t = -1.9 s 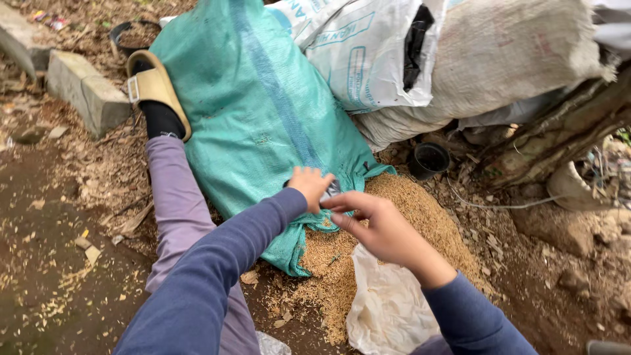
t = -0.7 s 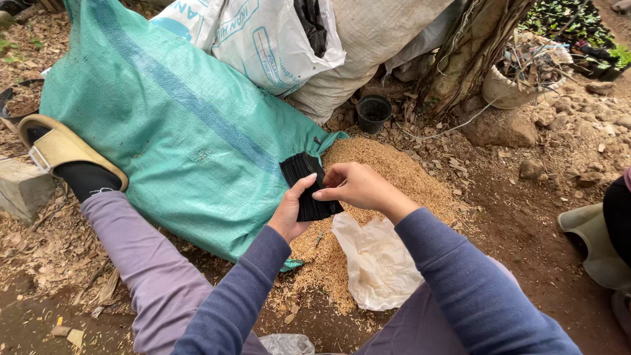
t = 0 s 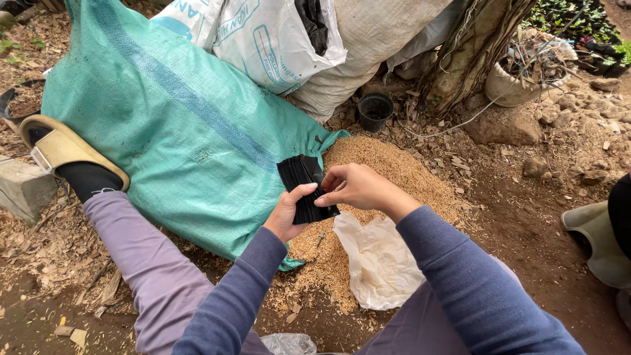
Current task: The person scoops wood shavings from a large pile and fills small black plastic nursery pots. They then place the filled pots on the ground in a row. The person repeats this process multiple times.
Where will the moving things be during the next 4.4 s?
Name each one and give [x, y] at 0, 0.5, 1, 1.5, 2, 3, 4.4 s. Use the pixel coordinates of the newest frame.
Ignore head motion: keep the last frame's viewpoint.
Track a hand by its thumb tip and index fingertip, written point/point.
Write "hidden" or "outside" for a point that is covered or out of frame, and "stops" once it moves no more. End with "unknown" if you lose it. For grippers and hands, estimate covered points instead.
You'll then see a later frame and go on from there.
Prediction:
stack of folded black polybags: [307, 188] [303, 194] [300, 193] [298, 191] [296, 188] [288, 183] [280, 183]
left hand: [312, 186]/[318, 181] [310, 196]/[314, 185] [310, 194]/[311, 182] [309, 196]/[310, 185] [301, 192]/[308, 185] [296, 190]/[298, 179] [286, 189]/[290, 183]
right hand: [321, 204]/[327, 191] [315, 190]/[320, 184] [323, 185]/[328, 183] [317, 184]/[325, 183] [317, 182]/[324, 182] [312, 186]/[321, 187] [314, 175]/[318, 177]

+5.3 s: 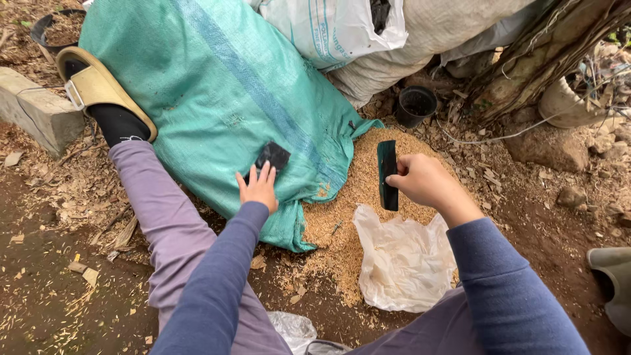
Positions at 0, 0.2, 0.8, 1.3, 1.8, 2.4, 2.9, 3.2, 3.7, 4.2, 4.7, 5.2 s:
single black nursery polybag: [387, 176] [383, 172] [378, 175] [371, 174] [368, 173] [366, 196] [366, 189] [359, 176] [361, 176] [357, 186] [347, 178] [355, 180]
left hand: [274, 197]/[275, 161] [278, 201]/[272, 166] [374, 211]/[363, 194] [364, 209]/[353, 199] [359, 209]/[351, 199] [356, 190]/[352, 189] [356, 185]/[354, 182] [352, 184]/[347, 184] [353, 177]/[354, 178] [347, 183]/[348, 180] [345, 177]/[341, 182] [346, 178]/[340, 184]
right hand: [389, 181]/[401, 179] [387, 179]/[402, 182] [376, 177]/[389, 183] [367, 175]/[379, 182] [363, 175]/[376, 181] [366, 178]/[369, 183] [366, 182]/[369, 184] [375, 177]/[378, 180] [370, 171]/[371, 178] [365, 175]/[367, 182] [353, 191]/[362, 185] [366, 176]/[368, 169]

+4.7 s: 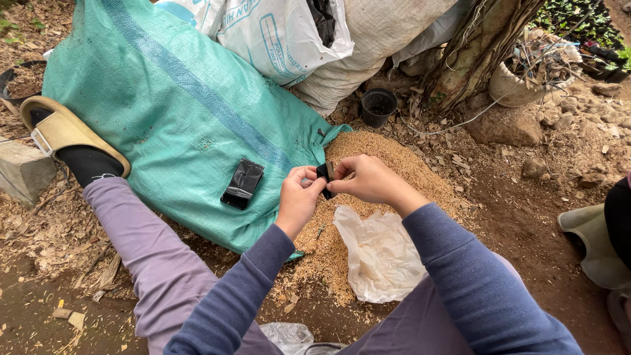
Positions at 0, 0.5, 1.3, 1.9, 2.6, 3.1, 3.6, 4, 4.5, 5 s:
left hand: [323, 179]/[320, 184] [324, 180]/[320, 186] [327, 182]/[326, 179] [319, 184]/[313, 189] [318, 178]/[309, 161] [316, 183]/[308, 174] [308, 174]/[301, 173] [308, 178]/[300, 157] [307, 170]/[300, 152] [299, 176]/[300, 157]
right hand: [332, 190]/[341, 183] [343, 174]/[345, 167] [339, 172]/[338, 167] [350, 163]/[350, 160] [340, 166]/[342, 162] [331, 167]/[336, 163] [335, 175]/[342, 173] [328, 171]/[339, 170] [319, 172]/[330, 171] [336, 169]/[338, 164]

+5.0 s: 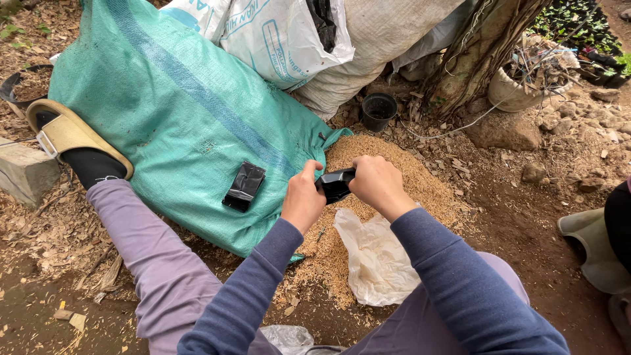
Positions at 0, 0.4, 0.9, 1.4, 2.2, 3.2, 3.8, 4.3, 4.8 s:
single black nursery polybag: [335, 184] [332, 186] [330, 191] [329, 182] [333, 186] [313, 203] [312, 201] [310, 209] [308, 214]
left hand: [318, 185]/[319, 165] [321, 182]/[321, 169] [315, 187]/[316, 167] [322, 185]/[316, 171] [318, 196]/[329, 187] [305, 191]/[313, 186] [306, 194]/[318, 187] [304, 201]/[318, 194] [303, 200]/[318, 192]
right hand: [356, 178]/[357, 173] [338, 180]/[347, 173] [338, 183]/[345, 175] [338, 175]/[347, 170] [353, 169]/[353, 166] [316, 208]/[312, 205] [318, 213]/[314, 212] [314, 219]/[311, 219] [310, 217]/[305, 214]

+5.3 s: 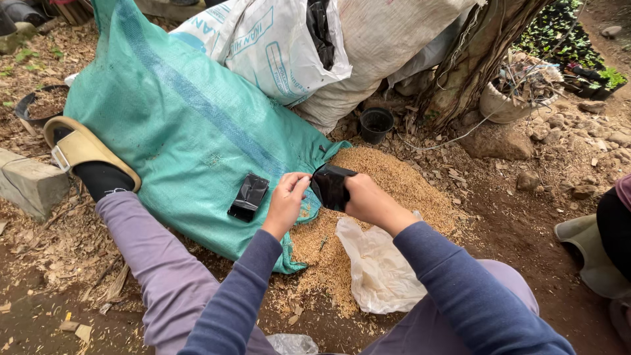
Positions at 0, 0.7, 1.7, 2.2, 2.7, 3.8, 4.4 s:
single black nursery polybag: [332, 187] [332, 194] [331, 175] [326, 178] [336, 185] [314, 202] [319, 216]
left hand: [305, 179]/[310, 178] [309, 187]/[310, 183] [303, 173]/[309, 176] [298, 174]/[304, 180] [319, 195]/[328, 183] [302, 182]/[318, 190] [305, 200]/[318, 195]
right hand: [349, 200]/[348, 196] [337, 202]/[335, 193] [341, 169]/[335, 168] [338, 184]/[334, 175] [331, 193]/[329, 187] [326, 230]/[330, 223] [326, 228]/[324, 222]

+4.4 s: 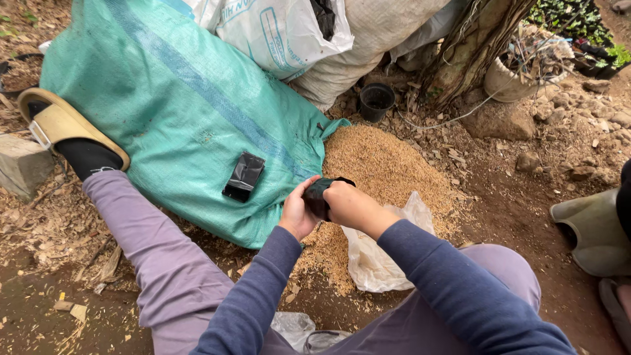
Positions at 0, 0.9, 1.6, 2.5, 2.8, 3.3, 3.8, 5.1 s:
single black nursery polybag: [321, 197] [325, 238] [325, 225] [323, 217] [314, 202] [330, 199] [342, 200] [328, 202]
crumpled white plastic bag: [385, 250] [385, 250] [398, 234] [378, 205] [376, 205] [379, 212] [372, 196] [368, 198]
left hand: [307, 181]/[321, 176] [316, 219]/[312, 210] [311, 216]/[311, 209] [310, 221]/[315, 214] [308, 210]/[309, 197] [322, 205]/[323, 194] [338, 205]/[335, 194] [327, 210]/[320, 199]
right hand: [329, 209]/[327, 203] [333, 227]/[322, 228] [367, 230]/[374, 225] [341, 214]/[349, 188] [341, 212]/[349, 191] [356, 203]/[360, 189] [362, 186]/[362, 175] [367, 190]/[360, 182]

